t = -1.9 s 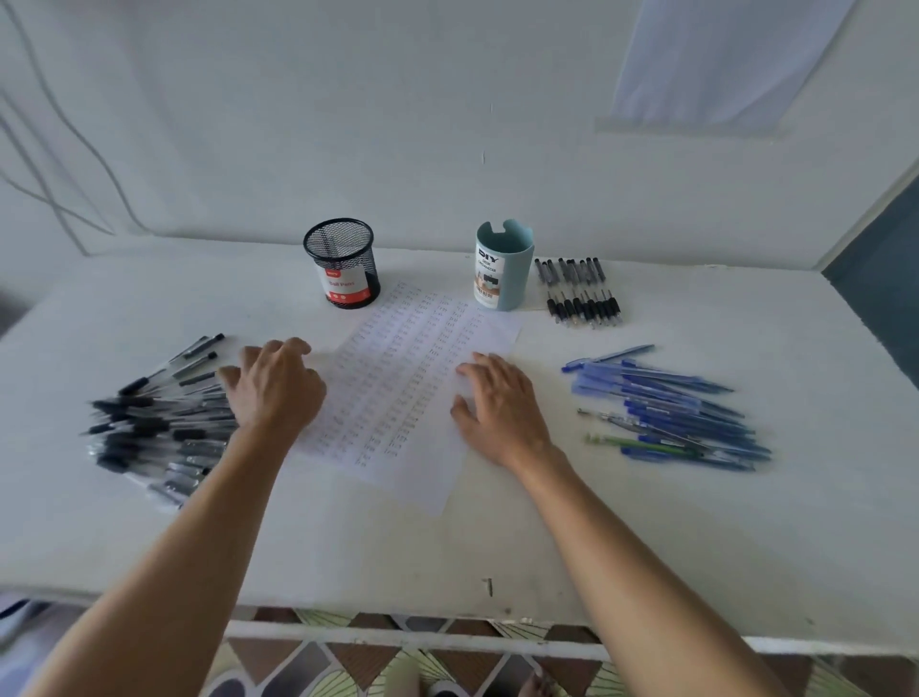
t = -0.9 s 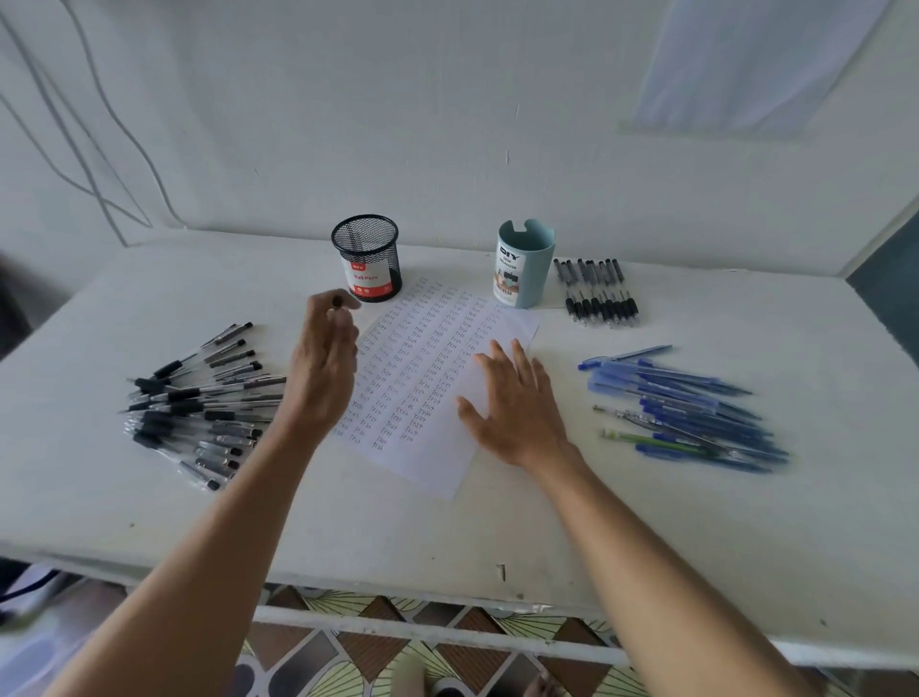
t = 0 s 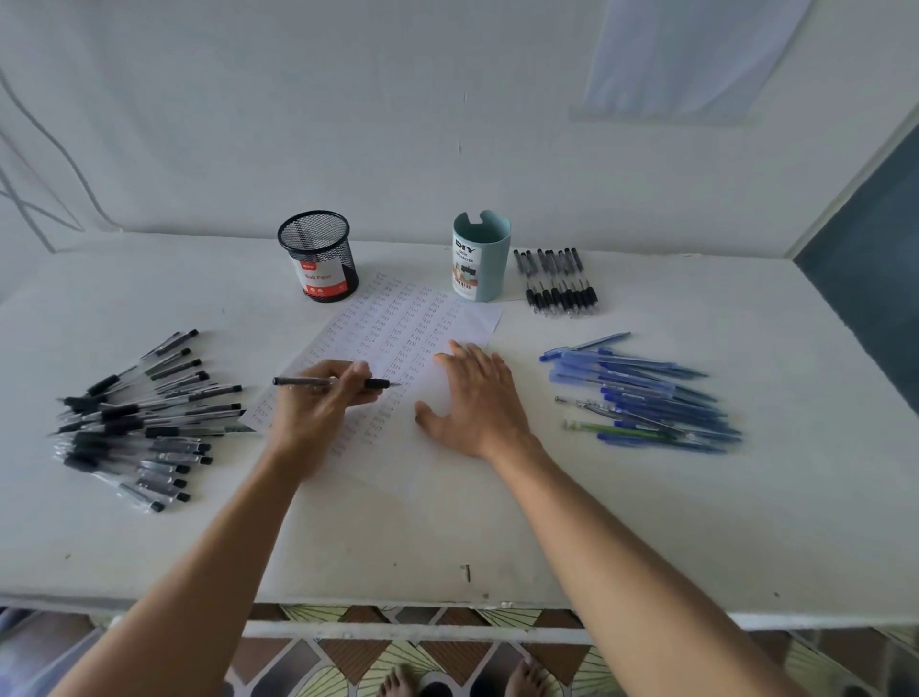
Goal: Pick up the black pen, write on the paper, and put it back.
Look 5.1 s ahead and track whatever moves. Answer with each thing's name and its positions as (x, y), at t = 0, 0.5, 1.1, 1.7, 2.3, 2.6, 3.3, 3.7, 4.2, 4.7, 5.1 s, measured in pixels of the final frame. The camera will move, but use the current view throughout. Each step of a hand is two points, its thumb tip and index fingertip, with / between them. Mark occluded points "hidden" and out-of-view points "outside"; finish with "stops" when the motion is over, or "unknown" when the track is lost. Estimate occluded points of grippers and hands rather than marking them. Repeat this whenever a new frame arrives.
black pen: (336, 382) (307, 397) (321, 398) (322, 399) (329, 402) (324, 398) (346, 395) (404, 380) (450, 378) (510, 334) (589, 269)
left hand: (366, 356)/(369, 379) (346, 409)/(318, 411) (345, 416)/(322, 414) (348, 417)/(326, 411) (352, 420)/(329, 416) (351, 415)/(330, 410) (359, 353)/(362, 386) (420, 363)/(402, 365) (415, 330)/(408, 317) stops
right hand: (419, 401)/(441, 351) (424, 413)/(445, 357) (423, 414)/(444, 357) (422, 415)/(445, 358) (424, 414)/(445, 357) (423, 414)/(445, 357) (449, 402)/(467, 352) (450, 400)/(468, 352) (448, 364)/(476, 348) (505, 334)/(509, 331) (597, 292)/(600, 280)

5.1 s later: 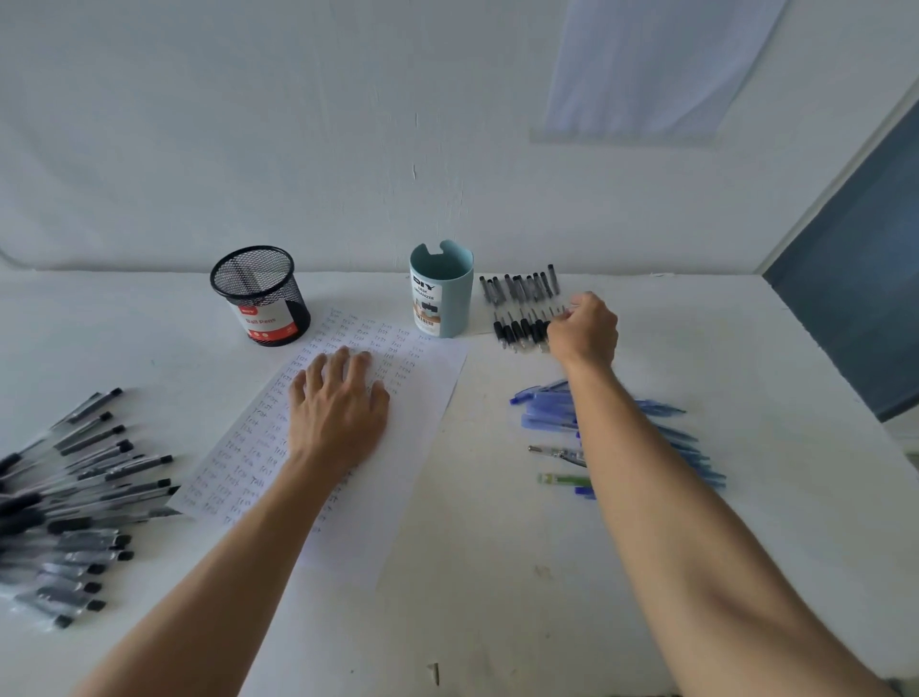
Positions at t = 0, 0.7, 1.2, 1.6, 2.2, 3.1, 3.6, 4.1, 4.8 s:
black pen: hidden hidden hidden hidden (194, 423) (271, 474) (247, 487) (249, 487) (261, 492)
left hand: (376, 382)/(363, 353) (377, 382)/(364, 352) (297, 380)/(314, 359) (149, 484)/(142, 467) (196, 407)/(209, 400) (330, 453)/(323, 464) (285, 503)/(259, 501) (285, 505)/(262, 506) (292, 508)/(269, 510)
right hand: (568, 323)/(571, 309) (543, 331)/(564, 320) (385, 452)/(389, 416) (381, 469)/(389, 420) stops

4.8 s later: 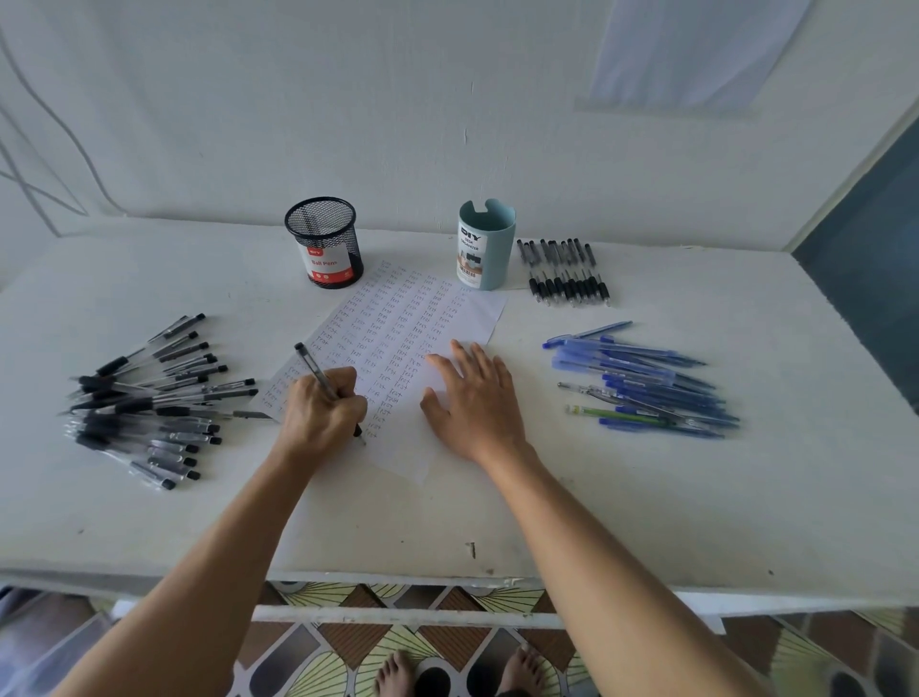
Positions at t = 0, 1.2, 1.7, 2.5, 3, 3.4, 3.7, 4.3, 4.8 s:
black pen: (330, 394) (342, 381) (412, 370) (456, 361) (594, 265) (611, 263) (599, 264) (605, 269) (605, 269)
left hand: (353, 413)/(336, 409) (350, 340)/(346, 382) (431, 355)/(413, 361) (419, 321)/(401, 295) (420, 322)/(399, 295) (420, 321)/(399, 293) (421, 320)/(400, 294) (370, 310)/(381, 296) (253, 359)/(256, 352)
right hand: (430, 388)/(435, 349) (470, 368)/(476, 335) (474, 374)/(480, 337) (450, 355)/(473, 349) (580, 285)/(573, 281) (619, 280)/(614, 275) (598, 278)/(594, 276) (449, 352)/(453, 325) (421, 390)/(435, 345)

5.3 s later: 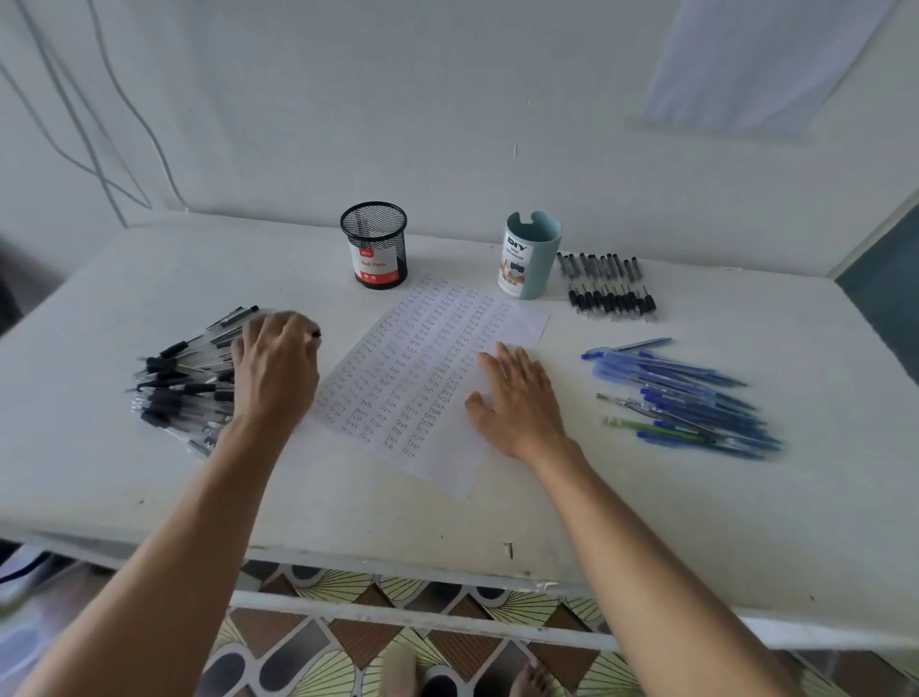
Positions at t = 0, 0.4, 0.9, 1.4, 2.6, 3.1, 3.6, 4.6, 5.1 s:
black pen: (280, 342) (356, 366) (374, 388) (362, 406) (370, 410) (374, 411) (376, 411) (402, 406) (478, 365)
left hand: (310, 343)/(309, 335) (346, 293)/(382, 322) (375, 342)/(396, 316) (406, 410)/(391, 415) (391, 430)/(372, 423) (395, 432)/(378, 427) (395, 431)/(375, 424) (411, 367)/(427, 390) (491, 351)/(472, 346)
right hand: (474, 392)/(485, 348) (478, 396)/(486, 351) (469, 400)/(489, 351) (467, 405)/(487, 353) (467, 405)/(487, 353) (468, 405)/(486, 353) (467, 404)/(487, 352) (507, 378)/(520, 341) (505, 381)/(520, 343)

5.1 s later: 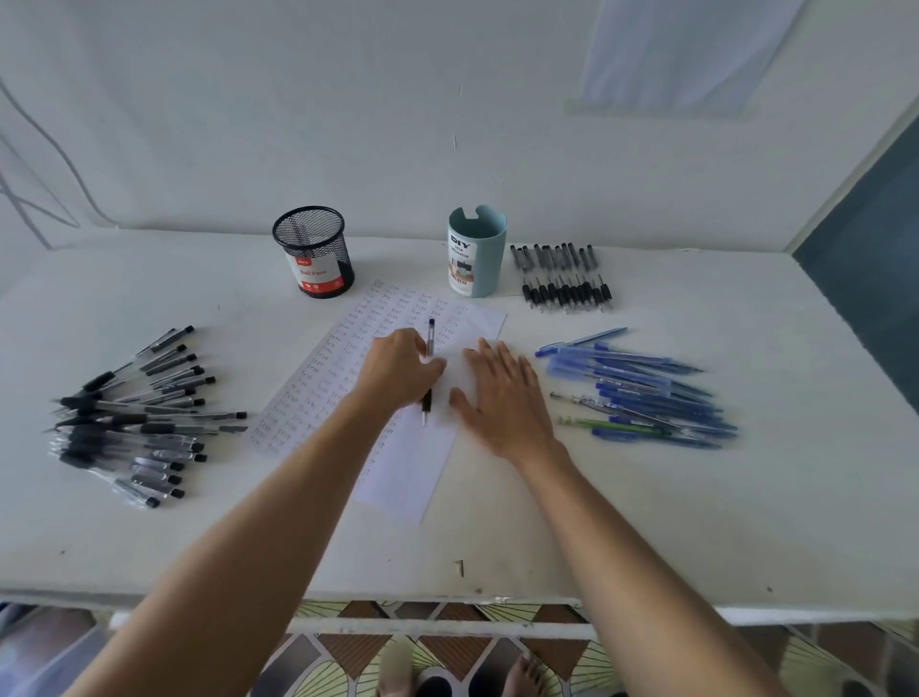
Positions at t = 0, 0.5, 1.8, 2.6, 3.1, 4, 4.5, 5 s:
black pen: (428, 371) (437, 360) (608, 271) stops
black pen: hidden hidden hidden hidden hidden (232, 359) (305, 370) (369, 334)
sheet of paper with handwriting: (382, 391) (382, 391) (382, 391) (382, 391) (382, 391) (382, 391) (373, 405) (335, 440)
left hand: (441, 356)/(422, 351) (408, 314)/(401, 300) (406, 330)/(406, 303) (403, 329)/(391, 298) (304, 345)/(318, 331) (251, 355)/(250, 339) (325, 344)/(312, 383) (371, 302)/(418, 326)
right hand: (456, 386)/(471, 344) (451, 361)/(473, 340) (622, 278)/(613, 281) (473, 336)/(484, 318) (424, 383)/(442, 345) (419, 391)/(436, 349) (408, 399)/(424, 363) (438, 392)/(446, 355)

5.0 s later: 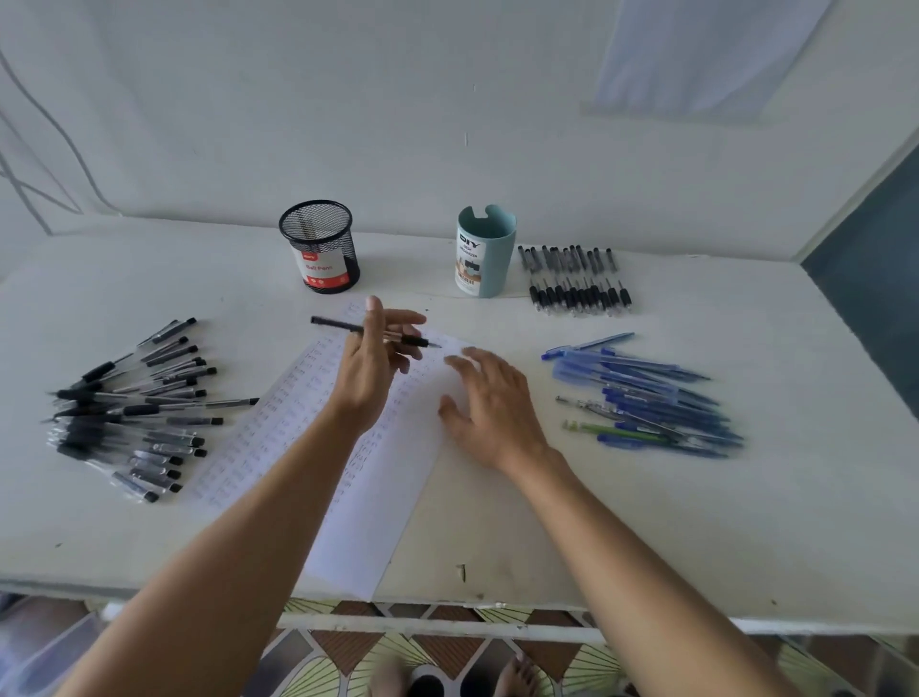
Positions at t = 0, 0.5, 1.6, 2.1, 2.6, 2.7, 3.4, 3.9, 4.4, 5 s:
black pen: (375, 332) (413, 306) (433, 304) (435, 304) (438, 305) (438, 306) (412, 299) (419, 340) (456, 363) (480, 349)
left hand: (379, 300)/(425, 326) (445, 308)/(435, 312) (439, 325)/(433, 320) (442, 324)/(438, 321) (444, 326)/(440, 320) (445, 326)/(440, 321) (416, 260)/(430, 279) (424, 315)/(426, 330) (407, 316)/(400, 315) (406, 338)/(390, 307)
right hand: (443, 392)/(452, 355) (468, 377)/(478, 338) (466, 379)/(480, 340) (466, 380)/(481, 342) (466, 380)/(481, 344) (467, 381)/(481, 343) (467, 380)/(481, 353) (465, 380)/(478, 353) (469, 376)/(482, 352) (476, 345)/(486, 354)

